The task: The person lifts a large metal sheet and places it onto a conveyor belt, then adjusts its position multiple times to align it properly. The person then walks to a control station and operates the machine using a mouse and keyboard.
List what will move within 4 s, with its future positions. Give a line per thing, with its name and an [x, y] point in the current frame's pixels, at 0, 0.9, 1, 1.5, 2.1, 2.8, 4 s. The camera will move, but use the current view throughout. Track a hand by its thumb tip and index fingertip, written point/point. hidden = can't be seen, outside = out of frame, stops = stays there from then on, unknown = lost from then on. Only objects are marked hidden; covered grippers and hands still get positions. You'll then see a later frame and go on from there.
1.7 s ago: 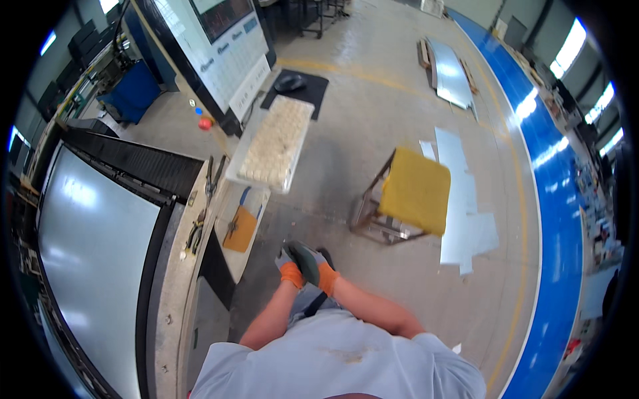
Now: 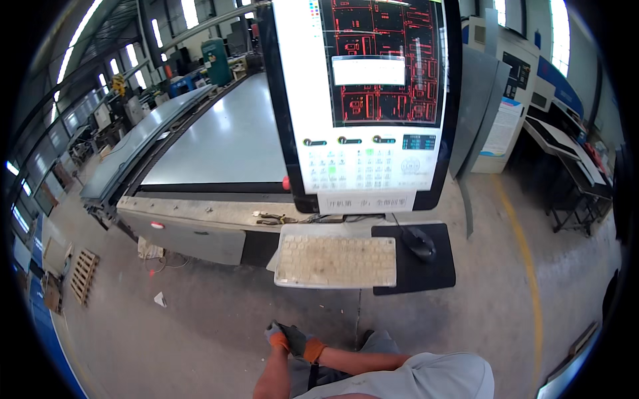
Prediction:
grey and orange work glove: [302, 343] [283, 357] [315, 365] [336, 357] [330, 361] [334, 354] [323, 347]
left hand: [276, 320]/[281, 322] [256, 336]/[261, 332] [306, 342]/[298, 330] [329, 344]/[324, 333] [330, 366]/[332, 353] [327, 368]/[319, 353] [315, 349]/[315, 334]
right hand: [295, 347]/[292, 340] [307, 354]/[302, 345] [303, 335]/[293, 338] [318, 326]/[315, 332] [318, 328]/[309, 343] [314, 330]/[317, 335] [316, 323]/[315, 328]

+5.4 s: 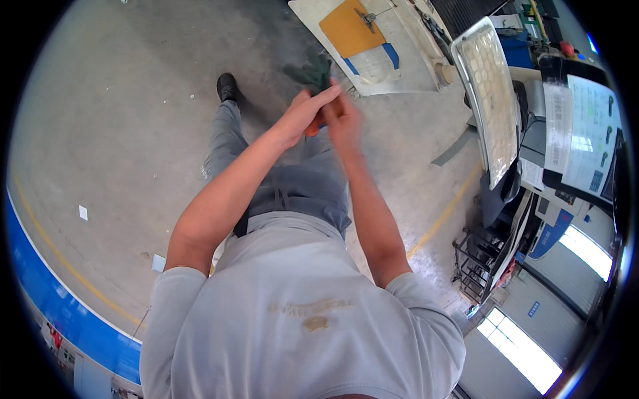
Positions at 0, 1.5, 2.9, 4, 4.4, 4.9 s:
black computer mouse: [511, 184] [511, 184] [518, 175] [520, 167] stops
left hand: [335, 92]/[336, 98] [265, 127]/[266, 129] [250, 135]/[253, 139] stops
right hand: [328, 101]/[336, 80] [511, 223]/[525, 215] [507, 177]/[524, 172] [511, 173]/[526, 166] [510, 172]/[525, 165] unknown

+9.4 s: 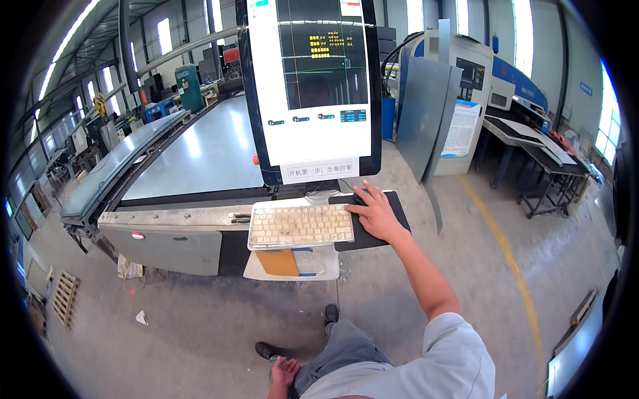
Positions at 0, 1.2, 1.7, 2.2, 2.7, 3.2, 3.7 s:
right hand: [363, 214]/[351, 207] [362, 212]/[351, 204] [363, 210]/[362, 190] stops

